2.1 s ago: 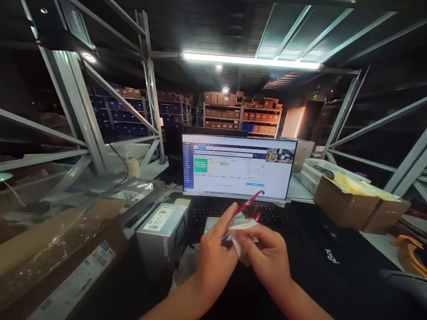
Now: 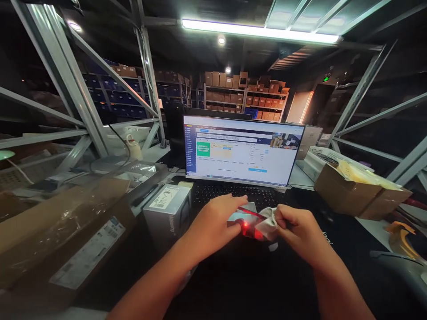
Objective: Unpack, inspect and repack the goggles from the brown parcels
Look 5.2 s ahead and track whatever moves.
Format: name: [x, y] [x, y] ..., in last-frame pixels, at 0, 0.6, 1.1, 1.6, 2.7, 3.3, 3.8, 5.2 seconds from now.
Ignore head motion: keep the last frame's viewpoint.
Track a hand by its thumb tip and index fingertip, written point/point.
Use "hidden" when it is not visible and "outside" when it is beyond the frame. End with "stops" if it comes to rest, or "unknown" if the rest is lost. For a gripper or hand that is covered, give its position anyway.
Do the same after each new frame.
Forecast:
red-framed sports goggles: [247, 225] [251, 233] [246, 229] [249, 227] [244, 221] [246, 224] [248, 227] [251, 234]
white cleaning cloth: [267, 225] [264, 247] [250, 227] [282, 236] [261, 229] [261, 238] [254, 236] [273, 248]
left hand: [232, 221]/[250, 201] [247, 226]/[255, 221] [248, 222]/[254, 221] [234, 215]/[242, 205] [234, 211]/[246, 205] [239, 217]/[251, 211] [242, 218]/[253, 217] [237, 220]/[253, 215]
right hand: [277, 223]/[287, 230] [268, 241]/[282, 239] [250, 226]/[261, 231] [279, 239]/[295, 234] [263, 229]/[275, 225] [259, 235]/[274, 229] [258, 234]/[274, 232] [270, 248]/[293, 248]

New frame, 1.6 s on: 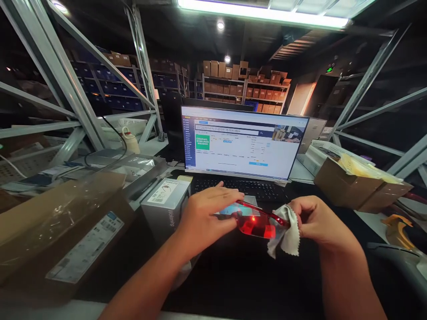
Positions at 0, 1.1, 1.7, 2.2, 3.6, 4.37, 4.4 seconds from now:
red-framed sports goggles: [252, 222] [247, 216] [248, 219] [250, 222] [254, 229] [267, 191] [263, 195]
white cleaning cloth: [286, 231] [265, 224] [264, 233] [257, 231] [276, 243] [275, 209] [273, 209]
left hand: [237, 210]/[245, 200] [237, 206]/[249, 200] [242, 211]/[254, 206] [244, 213]/[256, 212] [240, 215]/[257, 210] [250, 216]/[251, 193] [252, 220]/[254, 196]
right hand: [283, 234]/[300, 229] [266, 224]/[279, 220] [262, 230]/[277, 225] [260, 228]/[277, 227] [274, 243]/[297, 243] [278, 201]/[294, 211] [277, 202]/[292, 211]

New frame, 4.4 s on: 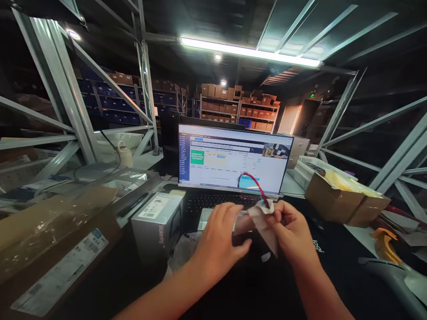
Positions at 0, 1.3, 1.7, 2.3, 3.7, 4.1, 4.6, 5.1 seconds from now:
red-framed sports goggles: [253, 208] [248, 210] [259, 231] [249, 211] [247, 236] [247, 245] [250, 252] [251, 252]
white cleaning cloth: [262, 222] [240, 230] [276, 229] [243, 226] [257, 229] [255, 251] [268, 252] [267, 249]
left hand: [243, 234]/[244, 209] [236, 229]/[245, 218] [247, 236]/[256, 235] [238, 224]/[242, 226] [241, 231]/[246, 229] [248, 236]/[247, 242] [243, 240]/[243, 247] [246, 244]/[246, 245]
right hand: [264, 215]/[279, 224] [239, 228]/[256, 243] [275, 211]/[288, 216] [242, 228]/[255, 245] [259, 248]/[259, 247] [261, 249]/[268, 250] [269, 261]/[289, 246] [270, 254]/[289, 240]

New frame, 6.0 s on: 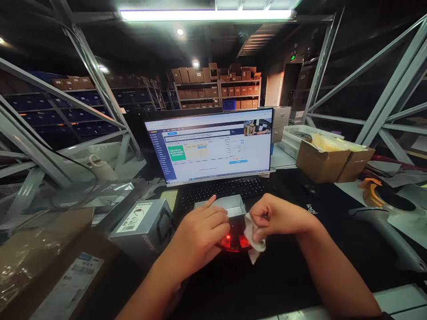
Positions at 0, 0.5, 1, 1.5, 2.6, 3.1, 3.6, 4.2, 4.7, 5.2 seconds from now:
red-framed sports goggles: [234, 240] [236, 241] [236, 233] [233, 239] [233, 239] [238, 235] [233, 237] [238, 238] [228, 240] [229, 228]
white cleaning cloth: [254, 237] [258, 235] [267, 188] [253, 230] [241, 252] [262, 222] [273, 188] [272, 184] [247, 242] [250, 216]
left hand: [224, 231]/[228, 236] [225, 236]/[225, 236] [220, 225]/[222, 227] [221, 227]/[227, 230] [230, 232]/[235, 238] [225, 230]/[226, 238] [217, 226]/[221, 232] [219, 226]/[223, 233] [220, 226]/[225, 230] [223, 216]/[223, 221]
right hand: [251, 247]/[270, 226] [262, 246]/[280, 218] [274, 177]/[292, 184] [248, 240]/[269, 226] [239, 247]/[253, 235] [263, 229]/[280, 210] [270, 177]/[273, 167] [271, 178]/[279, 186] [254, 247]/[253, 233] [249, 213]/[252, 201]

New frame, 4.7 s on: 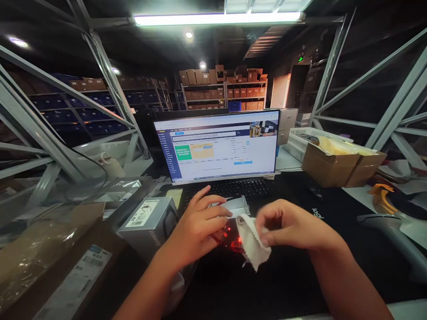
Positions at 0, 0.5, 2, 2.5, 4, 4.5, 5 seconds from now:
red-framed sports goggles: [233, 239] [234, 227] [232, 217] [235, 199] [238, 235] [235, 230] [243, 236]
white cleaning cloth: [252, 242] [255, 216] [241, 232] [233, 207] [259, 232] [251, 237] [272, 229]
left hand: [225, 225]/[230, 230] [228, 216]/[228, 221] [226, 234]/[230, 226] [230, 217]/[233, 217] [226, 226]/[232, 225] [233, 223]/[232, 226] [234, 229]/[232, 234]
right hand: [259, 247]/[258, 233] [255, 214]/[257, 202] [235, 235]/[255, 235] [230, 214]/[254, 223] [259, 229]/[277, 221] [242, 237]/[249, 230] [263, 244]/[278, 221]

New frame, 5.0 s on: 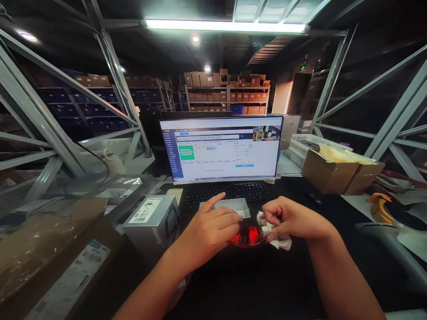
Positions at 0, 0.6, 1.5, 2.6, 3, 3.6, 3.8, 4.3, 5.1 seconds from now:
red-framed sports goggles: [246, 236] [243, 238] [249, 232] [245, 233] [244, 232] [241, 237] [242, 240] [236, 242] [242, 240]
white cleaning cloth: [274, 231] [266, 246] [290, 186] [270, 207] [259, 198] [248, 245] [251, 248] [254, 247] [262, 240]
left hand: [237, 229]/[235, 234] [239, 232]/[238, 235] [235, 227]/[239, 227] [231, 228]/[235, 227] [232, 229]/[233, 229] [239, 234]/[238, 238] [244, 239]/[243, 244] [229, 231]/[229, 234] [225, 230]/[228, 232]
right hand: [266, 245]/[280, 224] [253, 248]/[270, 234] [287, 174]/[286, 175] [277, 190]/[277, 194] [269, 190]/[270, 193] [254, 239]/[261, 236] [257, 240]/[261, 235] [256, 248]/[270, 229] [266, 240]/[281, 222]

